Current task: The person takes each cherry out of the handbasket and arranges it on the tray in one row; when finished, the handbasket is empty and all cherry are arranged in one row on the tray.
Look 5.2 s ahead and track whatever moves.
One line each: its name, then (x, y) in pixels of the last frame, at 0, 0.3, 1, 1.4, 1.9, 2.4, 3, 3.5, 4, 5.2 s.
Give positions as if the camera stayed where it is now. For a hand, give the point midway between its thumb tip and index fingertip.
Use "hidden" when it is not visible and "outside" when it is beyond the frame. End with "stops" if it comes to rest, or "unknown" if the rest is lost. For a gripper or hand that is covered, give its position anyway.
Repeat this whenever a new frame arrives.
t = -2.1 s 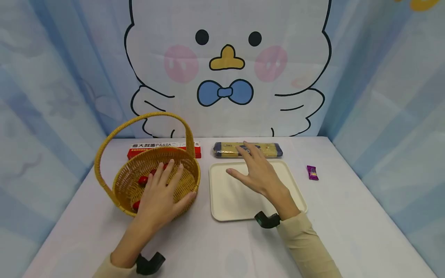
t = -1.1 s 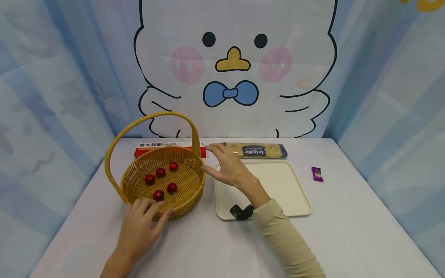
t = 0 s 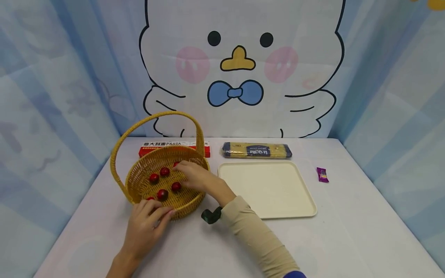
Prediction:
red cherry: (176, 186) (176, 186) (175, 187) (177, 182) (184, 176) (196, 171) (214, 165) (223, 166) (227, 169) (226, 172)
right hand: (179, 176) (175, 180) (175, 190) (175, 185) (180, 179) (190, 175) (213, 166) (223, 167) (227, 169) (223, 162)

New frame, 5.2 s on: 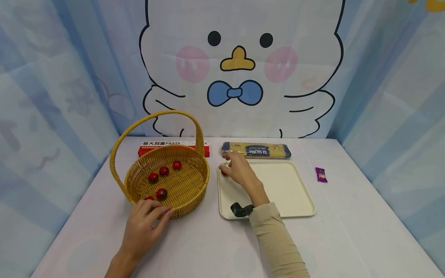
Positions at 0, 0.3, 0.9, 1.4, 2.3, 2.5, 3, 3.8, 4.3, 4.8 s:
red cherry: (161, 194) (161, 194) (161, 194) (161, 194) (161, 194) (161, 194) (162, 190) (175, 179) (197, 168) (224, 159)
right hand: (223, 161) (218, 159) (199, 161) (179, 173) (161, 191) (161, 195) (163, 195) (174, 181) (195, 170) (221, 162)

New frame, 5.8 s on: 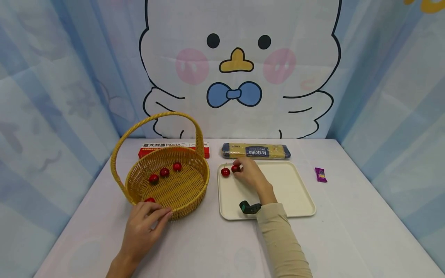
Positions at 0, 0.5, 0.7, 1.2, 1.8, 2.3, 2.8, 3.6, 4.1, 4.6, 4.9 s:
red cherry: (149, 201) (149, 201) (149, 201) (149, 201) (149, 201) (149, 201) (149, 201) (152, 200) (153, 200) (164, 190) (173, 183)
right hand: (235, 169) (235, 169) (236, 168) (227, 160) (195, 162) (174, 177) (158, 187) (152, 207) (154, 205) (164, 192) (174, 186)

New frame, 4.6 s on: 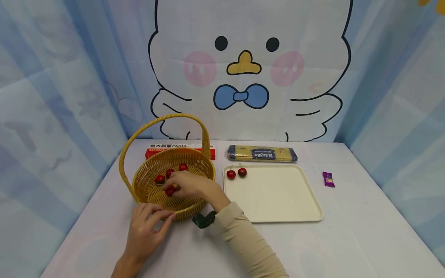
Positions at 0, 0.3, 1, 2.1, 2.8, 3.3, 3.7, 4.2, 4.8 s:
red cherry: (170, 191) (180, 184) (209, 172) (242, 164) (253, 169) stops
right hand: (170, 193) (179, 187) (208, 174) (241, 165) (252, 169) (252, 171) (252, 171) (252, 165) (233, 158)

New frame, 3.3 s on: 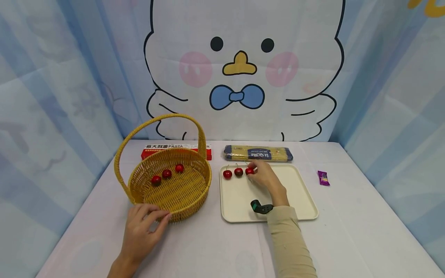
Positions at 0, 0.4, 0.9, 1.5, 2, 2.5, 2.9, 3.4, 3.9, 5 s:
right hand: (249, 171) (249, 171) (248, 165) (229, 158) (198, 160) (183, 165) (183, 168) (177, 163) (182, 170) (184, 167)

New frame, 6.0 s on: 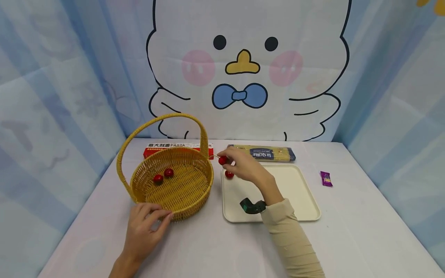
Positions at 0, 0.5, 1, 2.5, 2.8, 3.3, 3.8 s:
red cherry: (223, 161) (241, 161) (253, 162) (262, 169) stops
right hand: (222, 162) (241, 163) (253, 163) (261, 168) (262, 167) (259, 162) (247, 154)

